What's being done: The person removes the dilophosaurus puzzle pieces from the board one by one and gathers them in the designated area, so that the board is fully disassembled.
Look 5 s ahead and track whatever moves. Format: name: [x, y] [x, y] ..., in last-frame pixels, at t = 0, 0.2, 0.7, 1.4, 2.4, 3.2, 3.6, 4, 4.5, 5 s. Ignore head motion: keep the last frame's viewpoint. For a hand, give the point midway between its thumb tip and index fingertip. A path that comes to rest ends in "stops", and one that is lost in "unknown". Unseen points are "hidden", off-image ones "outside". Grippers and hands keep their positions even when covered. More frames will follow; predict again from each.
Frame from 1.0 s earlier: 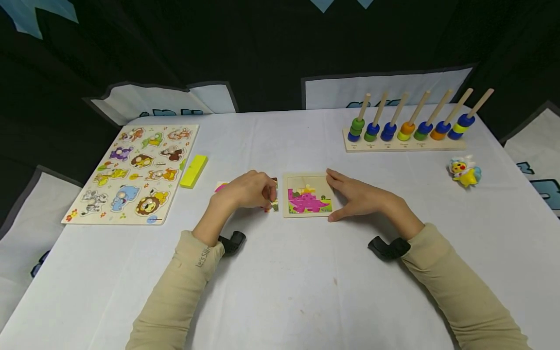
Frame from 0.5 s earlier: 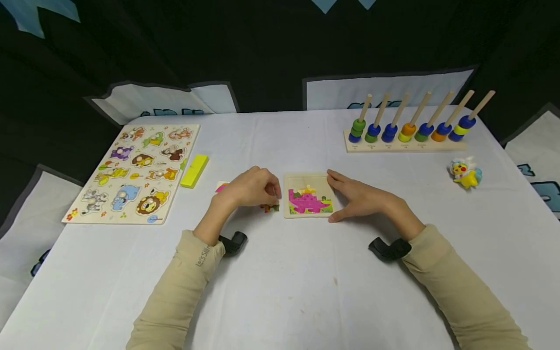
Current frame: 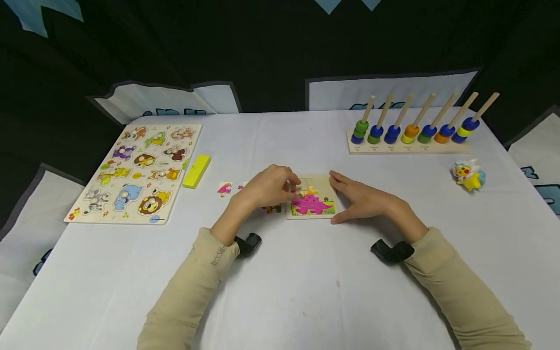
pink and yellow cross-shaped puzzle piece: [310, 195] [310, 195] [311, 195] [312, 192] [312, 189] [305, 181] [296, 171] [287, 164] [262, 177] [248, 200]
left hand: [293, 192] [301, 194] [303, 194] [307, 192] [307, 178] [299, 174] [290, 169] [280, 162] [257, 172] [242, 196]

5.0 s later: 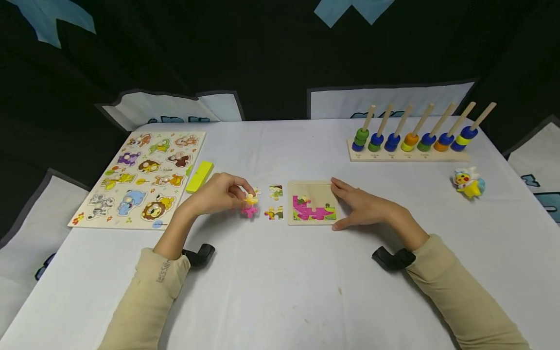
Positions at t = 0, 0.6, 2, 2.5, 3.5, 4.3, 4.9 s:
left hand: [244, 201] [245, 209] [247, 206] [279, 191] [294, 201] [296, 200] [300, 194]

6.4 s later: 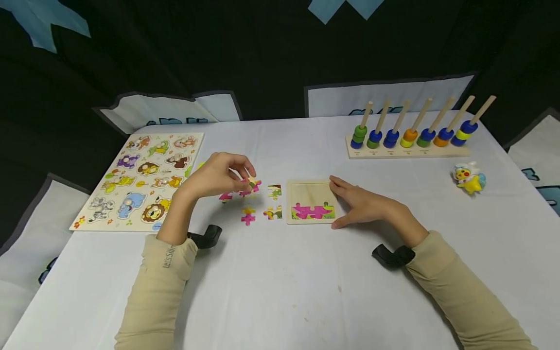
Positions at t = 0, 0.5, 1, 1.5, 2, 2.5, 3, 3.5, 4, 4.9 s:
pink puzzle piece with pale green patch: [250, 186] [228, 202] [223, 213] stops
left hand: [246, 184] [223, 201] [219, 212] [223, 214] [223, 213] [223, 213] [223, 212] [230, 206] [281, 191] [319, 209]

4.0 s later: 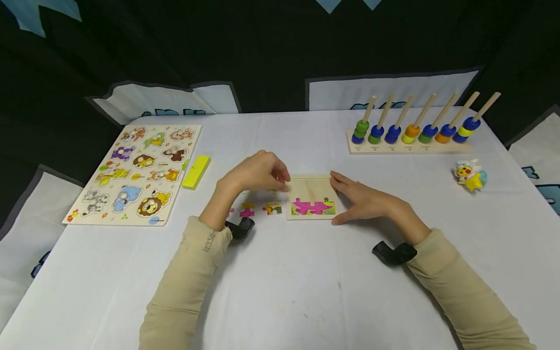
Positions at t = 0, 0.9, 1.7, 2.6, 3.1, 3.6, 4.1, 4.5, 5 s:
green puzzle piece with pink tail: [328, 207] [328, 207] [328, 207] [330, 205] [330, 205] [329, 204] [331, 199] [327, 201] [335, 185]
left hand: [281, 187] [320, 206] [320, 207] [323, 203] [323, 205] [322, 206] [322, 197] [319, 202] [321, 188]

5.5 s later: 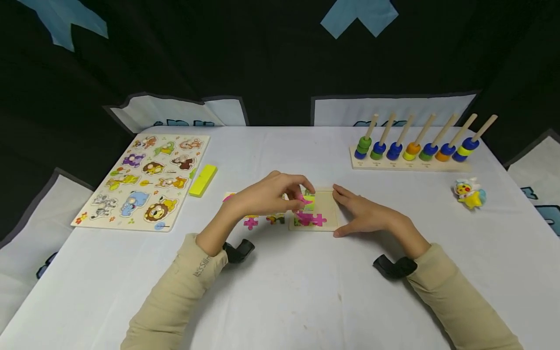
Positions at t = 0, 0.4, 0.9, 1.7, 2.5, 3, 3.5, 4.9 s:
green puzzle piece with pink tail: [306, 202] [283, 230] [278, 241] stops
mostly pink puzzle piece with side tabs: [316, 220] [316, 220] [316, 220] [316, 220] [316, 220] [316, 220] [318, 218] [290, 227]
left hand: [302, 200] [279, 226] [272, 238] [273, 237] [287, 224] [305, 219] [306, 218] [272, 233]

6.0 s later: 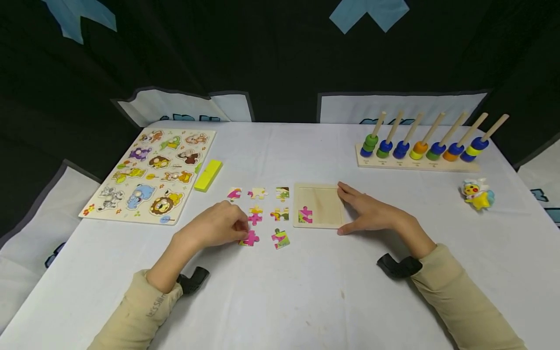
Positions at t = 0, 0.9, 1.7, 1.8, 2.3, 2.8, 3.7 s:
left hand: [240, 236] [260, 239] [282, 236] [288, 228] [297, 219] [298, 217] [307, 214]

